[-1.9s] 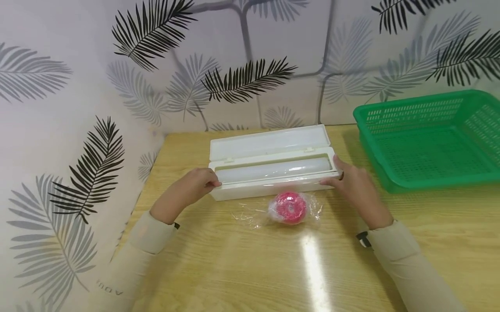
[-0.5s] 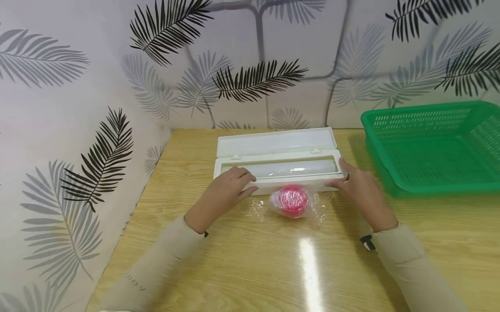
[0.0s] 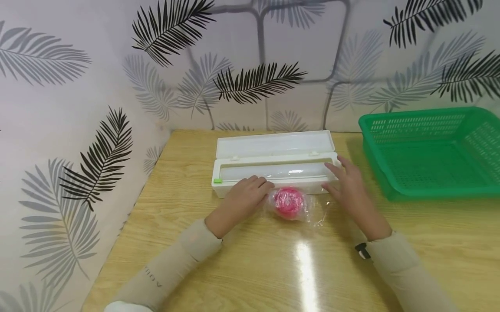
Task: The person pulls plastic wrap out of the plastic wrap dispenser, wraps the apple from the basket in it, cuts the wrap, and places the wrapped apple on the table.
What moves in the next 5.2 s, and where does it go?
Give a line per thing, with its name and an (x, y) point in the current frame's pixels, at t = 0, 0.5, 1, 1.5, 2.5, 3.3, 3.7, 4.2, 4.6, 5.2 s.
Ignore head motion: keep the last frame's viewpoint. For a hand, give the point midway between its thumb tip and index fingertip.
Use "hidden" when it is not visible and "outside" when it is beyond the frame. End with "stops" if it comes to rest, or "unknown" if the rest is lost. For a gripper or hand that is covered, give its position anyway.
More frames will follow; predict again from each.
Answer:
red apple in plastic wrap: (289, 203) (290, 203) (296, 210) (294, 212) (295, 218) (299, 207) stops
left hand: (269, 189) (270, 189) (277, 194) (287, 205) (294, 207) (295, 193) (300, 188) (300, 187) (305, 190) (295, 183)
right hand: (320, 174) (316, 186) (312, 195) (304, 205) (296, 203) (297, 193) (304, 188) (312, 184) (312, 182) (304, 187)

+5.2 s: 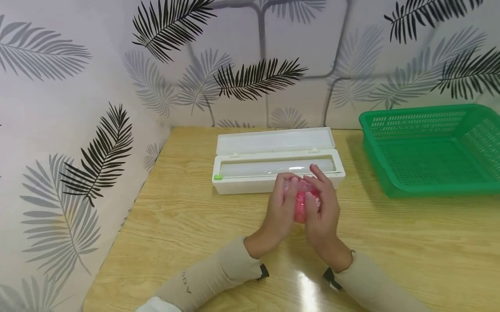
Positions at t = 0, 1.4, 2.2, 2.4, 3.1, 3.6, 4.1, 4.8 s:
red apple in plastic wrap: (304, 202) (302, 196) (304, 191) (304, 191) (316, 196) (308, 204) (311, 211) (309, 212)
left hand: (296, 179) (301, 183) (297, 172) (297, 171) (313, 193) (304, 188) (301, 183) (301, 181)
right hand: (305, 183) (310, 181) (300, 190) (303, 186) (328, 175) (308, 178) (304, 201) (307, 204)

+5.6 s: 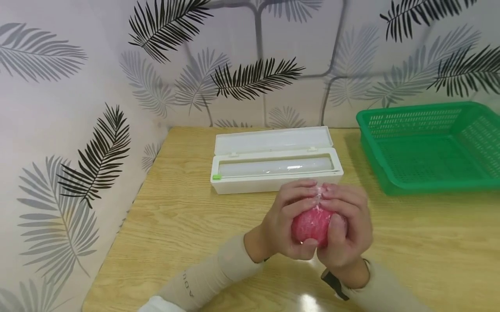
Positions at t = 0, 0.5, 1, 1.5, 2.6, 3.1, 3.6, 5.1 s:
red apple in plastic wrap: (314, 224) (307, 217) (306, 212) (306, 205) (314, 211) (312, 208) (312, 211) (305, 210)
left hand: (311, 215) (305, 207) (305, 196) (301, 182) (308, 179) (305, 182) (304, 190) (298, 184)
right hand: (326, 204) (317, 197) (317, 193) (307, 196) (314, 192) (317, 191) (318, 191) (297, 206)

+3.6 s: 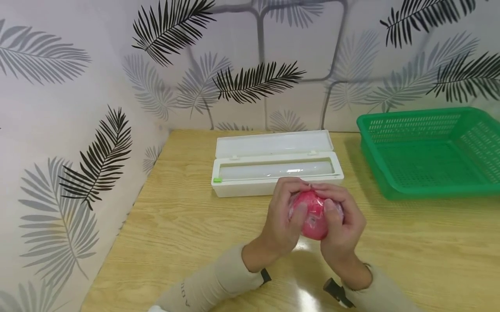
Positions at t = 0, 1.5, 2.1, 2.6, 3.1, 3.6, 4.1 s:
right hand: (320, 194) (299, 209) (319, 196) (320, 191) (312, 190) (304, 213) (304, 217)

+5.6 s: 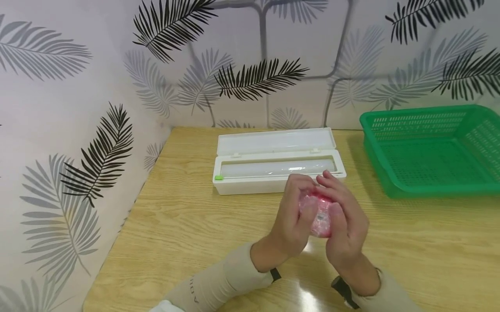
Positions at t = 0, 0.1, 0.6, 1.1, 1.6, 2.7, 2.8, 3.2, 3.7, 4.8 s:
left hand: (311, 192) (309, 190) (308, 188) (310, 188) (313, 203) (310, 187) (310, 187) (308, 191) stops
right hand: (323, 194) (320, 199) (311, 223) (317, 210) (327, 199) (313, 207) (310, 210) (302, 215) (324, 206) (314, 220)

